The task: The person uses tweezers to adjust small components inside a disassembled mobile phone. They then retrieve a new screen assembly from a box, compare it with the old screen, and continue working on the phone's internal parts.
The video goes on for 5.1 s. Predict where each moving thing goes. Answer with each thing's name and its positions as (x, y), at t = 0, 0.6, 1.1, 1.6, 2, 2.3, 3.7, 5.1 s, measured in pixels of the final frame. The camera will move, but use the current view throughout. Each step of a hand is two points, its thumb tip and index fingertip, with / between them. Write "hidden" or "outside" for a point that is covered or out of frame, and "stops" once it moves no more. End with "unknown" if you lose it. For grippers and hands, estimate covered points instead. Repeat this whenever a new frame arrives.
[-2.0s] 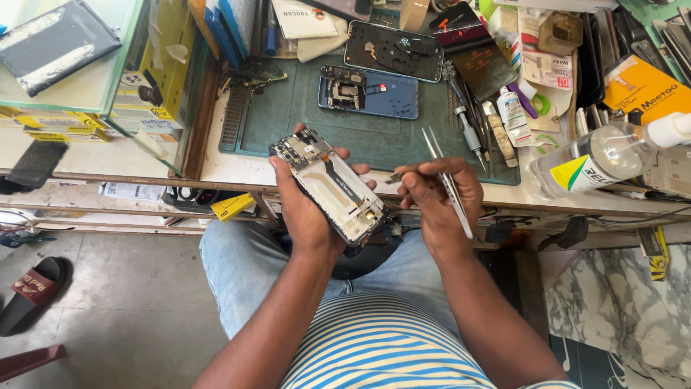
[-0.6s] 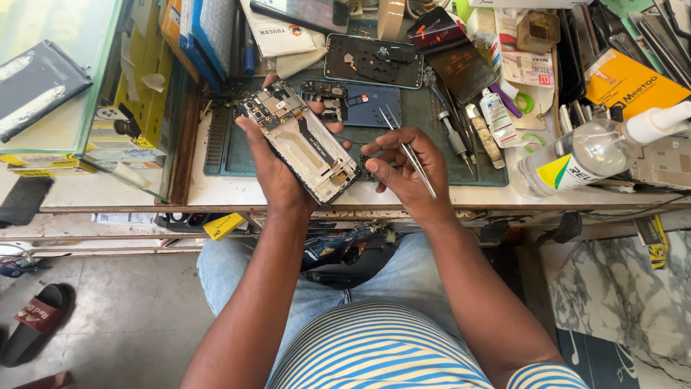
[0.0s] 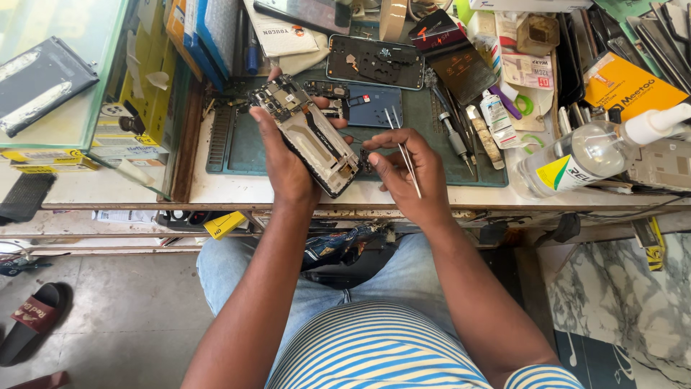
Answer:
disassembled phone chassis: (307, 136) (313, 138) (314, 139) (308, 140) (311, 138) (314, 135) (375, 81) (422, 77)
metal tweezers: (405, 155) (387, 177) (385, 180) (394, 184) (392, 167) (398, 167) (450, 146) (489, 163)
old phone screen panel: hidden hidden hidden hidden hidden hidden (307, 141) outside
left hand: (252, 116)/(273, 76) (266, 117)/(281, 73) (268, 119)/(282, 74) (257, 121)/(276, 76) (260, 121)/(274, 77) (259, 124)/(271, 74) (256, 120)/(272, 72) (169, 2)/outside
right hand: (371, 159)/(376, 144) (358, 176)/(364, 173) (354, 179)/(359, 172) (356, 188)/(362, 173) (340, 209)/(367, 155) (347, 198)/(374, 157) (417, 152)/(434, 124) (462, 160)/(476, 133)

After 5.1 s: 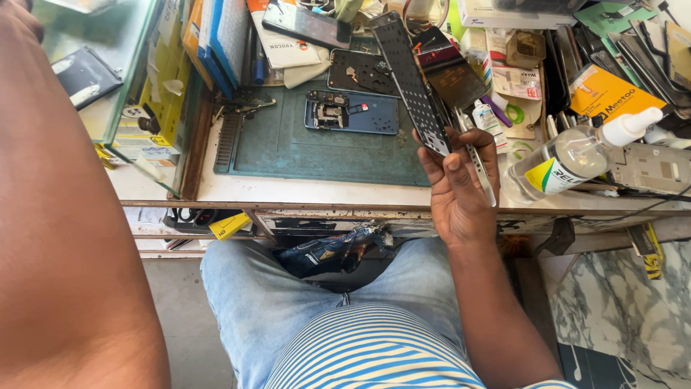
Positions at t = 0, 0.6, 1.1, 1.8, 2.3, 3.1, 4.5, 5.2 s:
disassembled phone chassis: (411, 86) (327, 136) (313, 165) (309, 174) (309, 177) (306, 179) (301, 186) (308, 188)
metal tweezers: (477, 164) (429, 190) (432, 191) (413, 195) (416, 195) (407, 202) (403, 225) (401, 224)
old phone screen panel: (81, 3) (88, 25) stops
left hand: (183, 26)/(159, 25) (288, 154)/(314, 95) (267, 150)/(317, 115) (267, 164)/(312, 120) (272, 163)/(317, 127) (274, 172)/(295, 123) (257, 179)/(280, 129) (258, 170)/(294, 132)
right hand: (451, 162)/(464, 137) (370, 212)/(408, 181) (394, 195)/(407, 175) (380, 206)/(388, 191) (382, 212)/(392, 194) (375, 207)/(383, 196) (366, 232)/(375, 220) (364, 230)/(375, 222)

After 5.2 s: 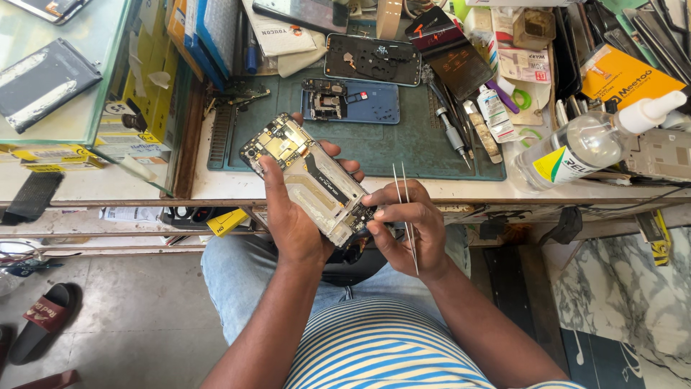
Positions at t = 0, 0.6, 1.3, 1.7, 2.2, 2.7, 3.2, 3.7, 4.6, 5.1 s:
disassembled phone chassis: (309, 180) (315, 182) (316, 183) (319, 184) (333, 192) (325, 189) (325, 189) (322, 189) stops
metal tweezers: (407, 218) (406, 219) (410, 222) (429, 200) (411, 186) (402, 194) (402, 200) (396, 201) (388, 205) (422, 175)
left hand: (257, 163)/(294, 121) (266, 155)/(312, 127) (263, 155)/(312, 122) (282, 157)/(321, 124) (303, 162)/(344, 132) (290, 159)/(337, 130) (285, 158)/(334, 130) (282, 157)/(330, 128) (282, 158)/(326, 130) (279, 159)/(318, 130)
right hand: (368, 224)/(379, 216) (369, 224)/(380, 216) (372, 235)/(387, 220) (399, 207)/(407, 192) (379, 193)/(390, 183) (377, 209)/(385, 196) (375, 219)/(385, 205) (374, 222)/(383, 205) (366, 230)/(377, 209) (414, 165)/(413, 150)

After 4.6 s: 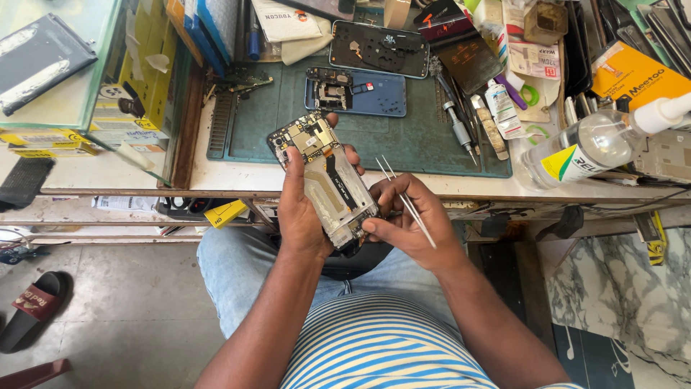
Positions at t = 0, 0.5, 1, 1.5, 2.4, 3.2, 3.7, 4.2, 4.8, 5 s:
disassembled phone chassis: (324, 180) (323, 178) (325, 181) (329, 187) (330, 186) (351, 192) (348, 189) (350, 190) (359, 201) (361, 201)
metal tweezers: (407, 202) (443, 171) (425, 131) stops
green rubber band: hidden hidden hidden hidden hidden (383, 144) (380, 158) (384, 159) (404, 144) (401, 135)
bunch of green rubber bands: hidden hidden hidden hidden hidden (384, 136) (402, 132) (430, 126) (466, 117) (466, 117)
left hand: (285, 148)/(331, 120) (281, 149)/(322, 119) (290, 148)/(331, 123) (295, 153)/(339, 129) (302, 151)/(341, 127) (343, 160)/(374, 149) (337, 155)/(371, 156) (337, 158)/(374, 157) (348, 163)/(390, 172) (348, 163)/(392, 177)
right hand: (369, 225)/(381, 203) (419, 159)/(419, 143) (465, 110)/(453, 90) (485, 81)/(532, 77) (522, 72)/(555, 43) (394, 141)/(394, 127) (420, 124)/(423, 113) (414, 140)/(413, 126) (422, 115)/(414, 128) (420, 116)/(415, 133)

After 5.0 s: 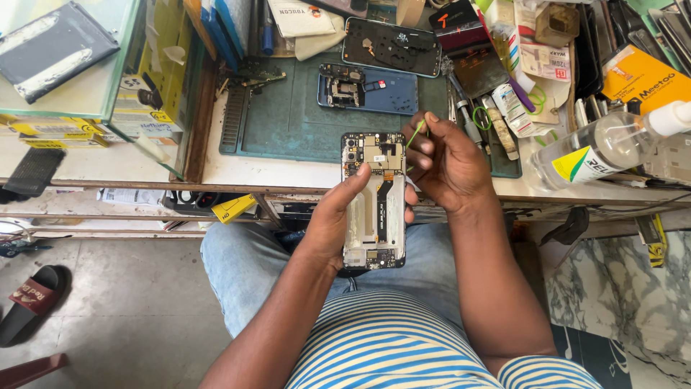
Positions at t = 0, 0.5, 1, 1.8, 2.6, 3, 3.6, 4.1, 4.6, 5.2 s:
disassembled phone chassis: (374, 200) (377, 202) (350, 186) (334, 177) (335, 176) (340, 175) (356, 173) (384, 163) (383, 165) (381, 159)
green rubber band: (415, 135) (402, 129) (379, 158) (356, 184) (358, 172) (362, 171) (363, 162) (371, 175) (372, 178) (374, 171)
left hand: (363, 162)/(405, 177) (365, 167)/(405, 179) (324, 148)/(373, 155) (297, 147)/(338, 134) (313, 146)/(347, 137) (319, 147)/(343, 141) (320, 149)/(331, 134) (333, 166)/(347, 152) (330, 167)/(347, 166) (326, 170)/(346, 171)
right hand: (434, 117)/(428, 134) (421, 127)/(404, 131) (404, 189)/(399, 184) (380, 230)/(388, 224) (382, 226)/(376, 208) (387, 226)/(382, 208) (403, 209)/(401, 185) (430, 194)/(421, 182) (432, 194)/(419, 182) (438, 175)/(425, 164)

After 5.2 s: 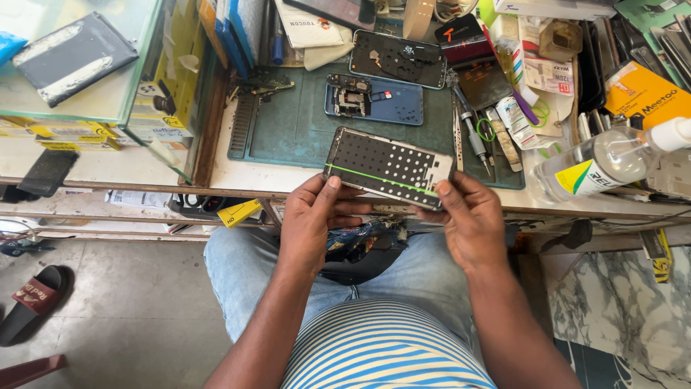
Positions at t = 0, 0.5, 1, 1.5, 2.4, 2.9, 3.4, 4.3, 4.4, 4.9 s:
disassembled phone chassis: (389, 169) (385, 144) (373, 151) (364, 156) stops
green rubber band: (381, 180) (381, 155) (369, 160) (353, 164) stops
white and blue screen box: (9, 46) (9, 46) (9, 46) (9, 46) outside outside stops
left hand: (334, 178)/(353, 180) (339, 191)/(356, 184) (334, 190)/(350, 181) (145, 113)/(81, 59) outside outside unknown
right hand: (445, 186)/(432, 174) (435, 147)/(429, 129) (412, 152)/(426, 130) (400, 164)/(407, 144) (402, 163)/(405, 155) (406, 157)/(408, 151) (402, 162)/(405, 156) (398, 163)/(402, 156) (397, 164)/(400, 156) (391, 167)/(396, 161)

